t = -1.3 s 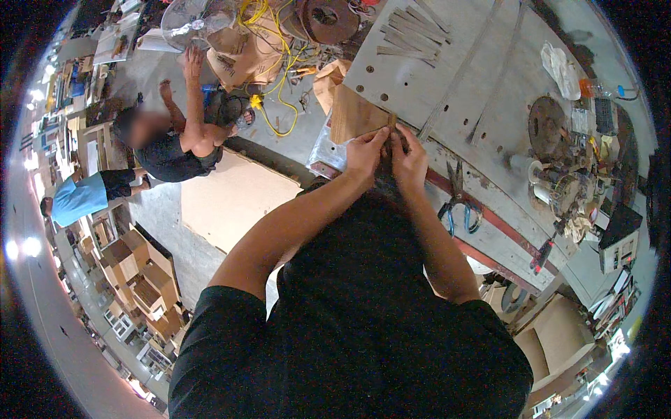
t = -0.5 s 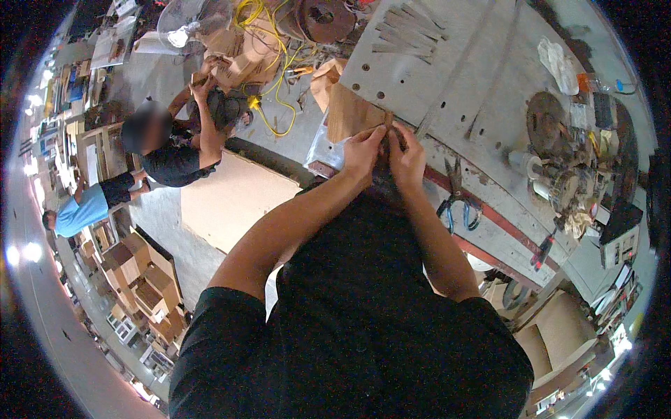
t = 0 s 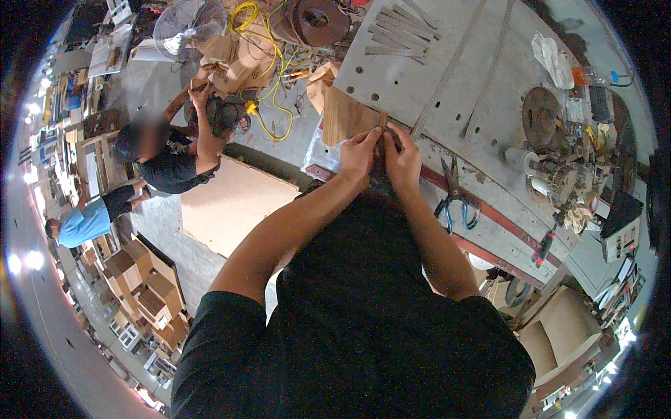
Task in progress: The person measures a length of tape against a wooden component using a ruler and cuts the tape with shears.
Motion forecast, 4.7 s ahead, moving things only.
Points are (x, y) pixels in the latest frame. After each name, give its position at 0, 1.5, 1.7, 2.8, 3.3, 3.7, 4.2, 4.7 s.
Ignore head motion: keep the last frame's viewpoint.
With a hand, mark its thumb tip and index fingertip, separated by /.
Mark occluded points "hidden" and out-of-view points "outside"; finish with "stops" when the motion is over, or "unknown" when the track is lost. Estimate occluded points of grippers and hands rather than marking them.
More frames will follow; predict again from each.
blue-handled shears: (454, 196) (454, 196) (454, 196) (451, 193) (409, 201) (399, 194) (402, 196) (413, 190)
short brown edge tape strip: (382, 136) (324, 134) (327, 121) (355, 146) (364, 156) stops
left hand: (378, 127)/(380, 136) (326, 137)/(331, 137) (334, 114)/(338, 117) (360, 135)/(357, 137) (370, 150)/(366, 145) (370, 152)/(368, 151) (364, 147)/(361, 146) (369, 146)/(366, 146)
right hand: (388, 135)/(390, 126) (387, 139)/(387, 137) (400, 148)/(400, 141) (444, 212)/(456, 205) (405, 214)/(409, 196) (399, 213)/(406, 197) (399, 213)/(409, 197) (416, 212)/(436, 190)

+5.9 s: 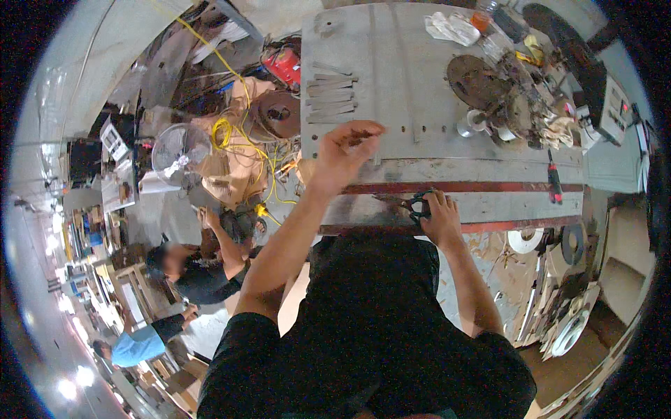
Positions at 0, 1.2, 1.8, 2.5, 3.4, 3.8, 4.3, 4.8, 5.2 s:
bunch of cut edge tape strips: (331, 94) (331, 94) (331, 94) (342, 102) (240, 221) (244, 291) (231, 288) (218, 251) (214, 232)
left hand: (380, 143)/(382, 137) (223, 404)/(242, 405) (299, 261)/(303, 258) (295, 245)/(300, 243) (267, 268)/(272, 259) (250, 269)/(252, 263) (236, 278)/(241, 275) (231, 243)/(237, 240) (233, 217)/(240, 216)
right hand: (425, 219)/(430, 196) (380, 172)/(378, 150) (348, 118)/(335, 67) (362, 98)/(359, 86) (262, 206)/(264, 196) (262, 273)/(254, 272) (257, 274)/(255, 267) (251, 246)/(253, 246) (258, 227)/(265, 228)

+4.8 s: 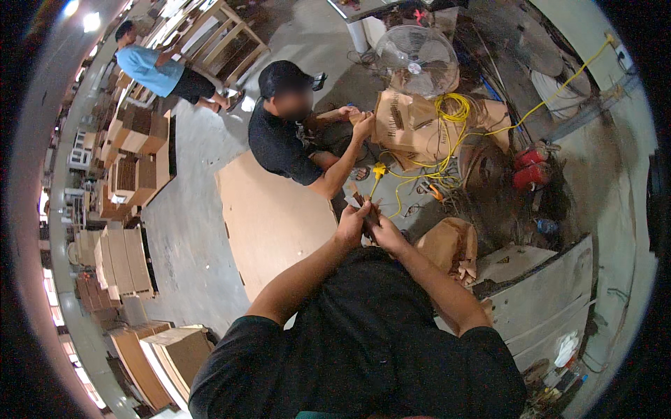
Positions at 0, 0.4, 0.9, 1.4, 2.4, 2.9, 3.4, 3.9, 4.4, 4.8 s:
bunch of cut edge tape strips: (367, 211) (388, 195) (394, 184) (389, 172) (393, 137) (394, 132) (400, 118) stops
left hand: (368, 201)/(373, 206) (397, 191)/(399, 196) (413, 205)/(413, 214) (407, 201)/(410, 204) (406, 158)/(405, 157) (403, 147)/(398, 144) (393, 184)/(392, 184) (384, 199)/(389, 197) (383, 204)/(389, 202) (378, 239)/(370, 234)
right hand: (369, 220)/(366, 217) (391, 219)/(389, 221) (427, 183)/(437, 183) (420, 181)/(423, 181) (476, 318)/(498, 323) (457, 348)/(481, 333) (466, 328)/(490, 316) (458, 323)/(478, 317) (473, 310)/(479, 310) (472, 285)/(477, 283)

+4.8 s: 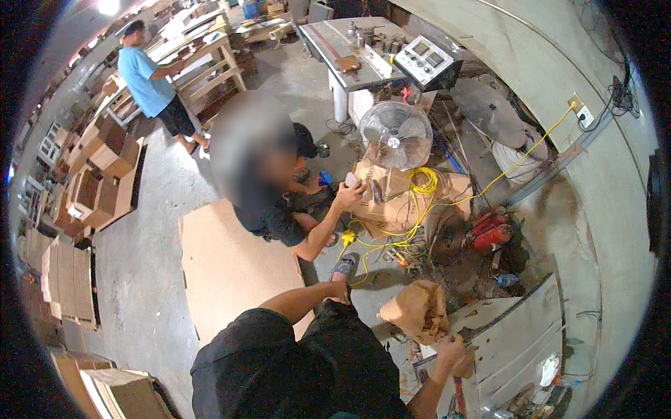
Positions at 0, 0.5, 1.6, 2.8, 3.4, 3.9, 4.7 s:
triangular wooden piece: (464, 365) (464, 365) (464, 365) (469, 345) (495, 335) stops
left hand: (350, 303)/(341, 299) (318, 340)/(316, 337) (335, 343)/(343, 335) (359, 399)/(365, 394) (368, 389)/(378, 380) (452, 370)/(448, 363) outside
right hand: (449, 335)/(453, 333) (441, 333)/(449, 330) (444, 358)/(447, 352) (454, 357)/(485, 343) (452, 391)/(465, 384) outside/(448, 416) outside/(453, 413)

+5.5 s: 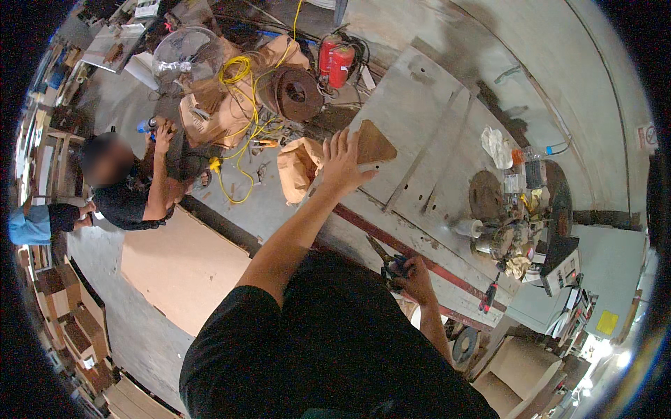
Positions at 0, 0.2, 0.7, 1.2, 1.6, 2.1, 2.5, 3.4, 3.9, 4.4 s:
long edge tape strip: (423, 150) (423, 150) (423, 150) (423, 150) (423, 150) (423, 150) (423, 150) (423, 150) (415, 150) (405, 164)
left hand: (374, 170)/(358, 132) (382, 168)/(381, 126) (367, 164)/(379, 139) (363, 169)/(377, 139) (365, 165)/(373, 137) (359, 163)/(370, 137) (359, 163)/(367, 136) (389, 220)/(373, 210) (367, 210)/(357, 204) (353, 230)/(342, 218)

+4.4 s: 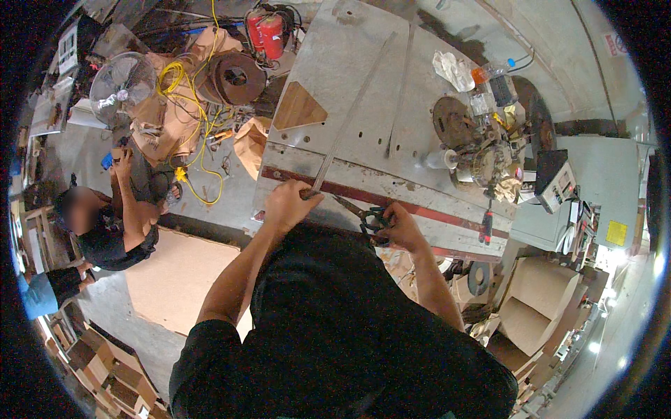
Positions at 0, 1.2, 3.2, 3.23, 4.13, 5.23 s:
long edge tape strip: (351, 113) (331, 171) (262, 157) (263, 157) (255, 209) (279, 293)
left hand: (320, 195)/(306, 187) (304, 235)/(308, 218) (264, 192)/(249, 158) (263, 191)/(248, 156) (274, 200)/(272, 171) (292, 274)/(281, 260)
right hand: (379, 234)/(388, 218) (376, 106)/(357, 103) (280, 134)/(262, 129) (281, 135)/(264, 129) (314, 149)/(317, 152) (311, 229)/(307, 231)

